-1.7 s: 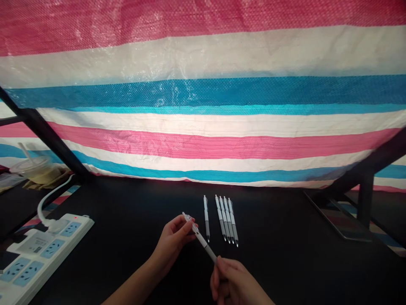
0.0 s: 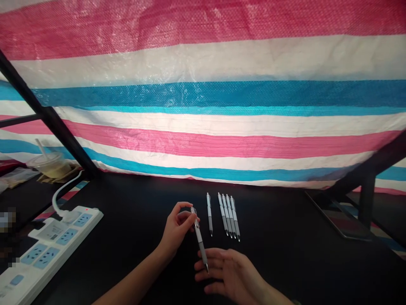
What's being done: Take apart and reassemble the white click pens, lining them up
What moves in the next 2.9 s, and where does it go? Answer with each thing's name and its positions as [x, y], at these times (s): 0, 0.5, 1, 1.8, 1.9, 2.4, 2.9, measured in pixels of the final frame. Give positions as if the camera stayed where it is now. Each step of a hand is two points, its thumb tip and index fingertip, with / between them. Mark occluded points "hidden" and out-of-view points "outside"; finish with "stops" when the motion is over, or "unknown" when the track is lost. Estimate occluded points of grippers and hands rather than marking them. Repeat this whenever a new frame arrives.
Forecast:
white click pen with grey grip: [200, 239] [202, 239] [201, 242] [206, 214] [207, 214] [209, 216] [209, 216]
left hand: [197, 213]/[193, 207] [196, 213]/[192, 207] [197, 213]/[193, 207] [208, 197]/[206, 191] [208, 199]/[207, 191] [208, 226]/[210, 210] [204, 234]/[209, 222]
right hand: [219, 250]/[200, 254] [219, 251]/[201, 255] [220, 251]/[202, 256] [216, 294]/[201, 289] [215, 291]/[202, 286] [227, 244]/[214, 228] [225, 240]/[217, 238]

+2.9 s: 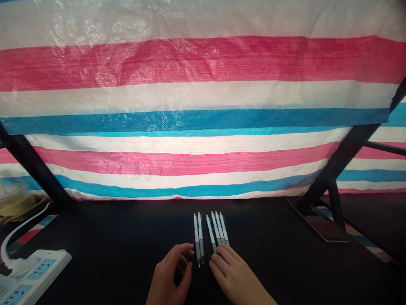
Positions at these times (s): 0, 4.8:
white click pen with grey grip: [212, 237] [192, 256]
left hand: [191, 262]/[196, 247] [163, 229]/[164, 230]

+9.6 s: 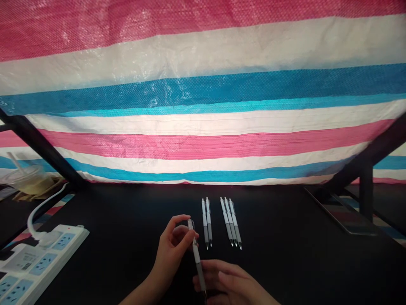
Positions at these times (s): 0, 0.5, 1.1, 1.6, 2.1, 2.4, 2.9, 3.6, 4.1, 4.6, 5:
white click pen with grey grip: [197, 258] [196, 257] [194, 243] [202, 223] stops
white click pen with grey grip: [226, 221] [226, 221] [226, 221] [226, 221] [226, 221] [225, 228] [242, 234] [206, 259] [203, 262] [202, 262] [202, 258]
left hand: [194, 230]/[190, 219] [193, 229]/[190, 218] [192, 217]/[187, 206] [202, 212]/[199, 200] [194, 231]/[194, 223] [188, 230]/[188, 224] [191, 230]/[190, 219] [194, 231]/[194, 236] [188, 229]/[189, 237] [187, 231]/[188, 235] [185, 230]/[186, 234]
right hand: [219, 275]/[200, 264] [218, 276]/[199, 268] [220, 275]/[205, 272] [220, 272]/[209, 276] [229, 246]/[218, 237] [225, 251]/[221, 257] [258, 252]/[267, 258] [211, 274]/[208, 283] [215, 265]/[216, 285] [214, 276]/[213, 289] [216, 264]/[212, 290]

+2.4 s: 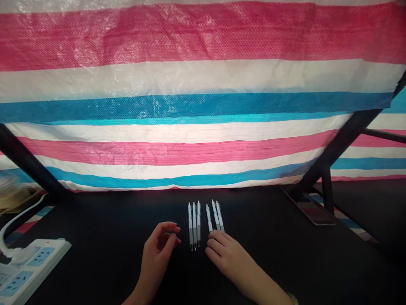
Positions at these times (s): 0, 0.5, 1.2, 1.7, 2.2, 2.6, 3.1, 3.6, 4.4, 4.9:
white click pen with grey grip: [211, 228] [223, 230] [192, 257] [190, 260] [189, 260] [189, 257] [190, 258] [190, 258] [189, 252] [188, 248]
left hand: [176, 232]/[176, 226] [179, 231]/[178, 221] [181, 232]/[181, 237] [176, 231]/[177, 238] [175, 233]/[176, 237] [173, 232]/[174, 236] [173, 233]/[174, 236] [172, 233]/[174, 235] [164, 224]/[165, 227] [159, 222]/[159, 226]
right hand: [211, 249]/[207, 255] [236, 244]/[242, 247] [196, 270]/[194, 281] [200, 261]/[201, 281] [199, 271]/[199, 284] [202, 261]/[198, 285] [204, 265]/[203, 286] [204, 265]/[201, 277] [203, 268]/[210, 274] [205, 267]/[211, 271]

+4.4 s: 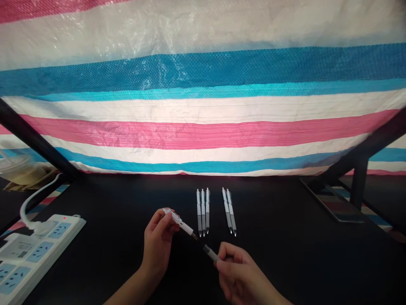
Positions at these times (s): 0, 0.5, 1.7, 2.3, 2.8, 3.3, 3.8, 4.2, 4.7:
white click pen with grey grip: [199, 240] [197, 236] [204, 244] [201, 241] [202, 241] [203, 242] [196, 248] stops
left hand: [172, 211]/[174, 214] [167, 209]/[167, 212] [189, 224]/[191, 228] [185, 221]/[187, 226] [185, 221]/[187, 226] [187, 222]/[191, 227] [194, 221]/[190, 203] [193, 221]/[191, 210] [193, 221]/[190, 211]
right hand: [214, 258]/[221, 264] [216, 257]/[222, 261] [213, 250]/[215, 265] [215, 246]/[211, 259] [214, 246]/[216, 265] [212, 252]/[218, 278] [218, 251]/[198, 257] [219, 244]/[198, 259] [219, 245]/[197, 261]

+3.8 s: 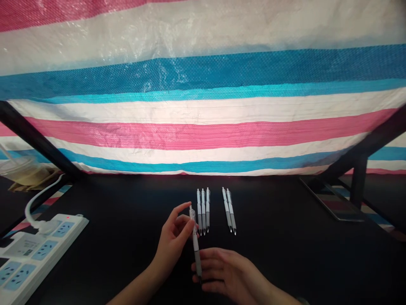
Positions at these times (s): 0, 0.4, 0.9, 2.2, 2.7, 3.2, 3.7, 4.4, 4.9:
white click pen with grey grip: [196, 246] [198, 246] [198, 247] [196, 243] [195, 211] stops
white click pen with grey grip: [227, 209] [227, 209] [227, 209] [227, 209] [227, 209] [227, 209] [223, 213] [228, 225] [208, 245]
left hand: [194, 220]/[190, 202] [194, 219]/[191, 208] [193, 219]/[190, 210] [190, 215]/[186, 206] [197, 193]/[193, 185] [197, 222]/[197, 211] unknown
right hand: [218, 249]/[198, 255] [219, 242]/[198, 256] [218, 242]/[197, 258] [219, 246]/[196, 257] [214, 293]/[197, 280] [231, 241]/[213, 227] [223, 236]/[220, 239] [248, 233]/[255, 239] [218, 243]/[206, 260]

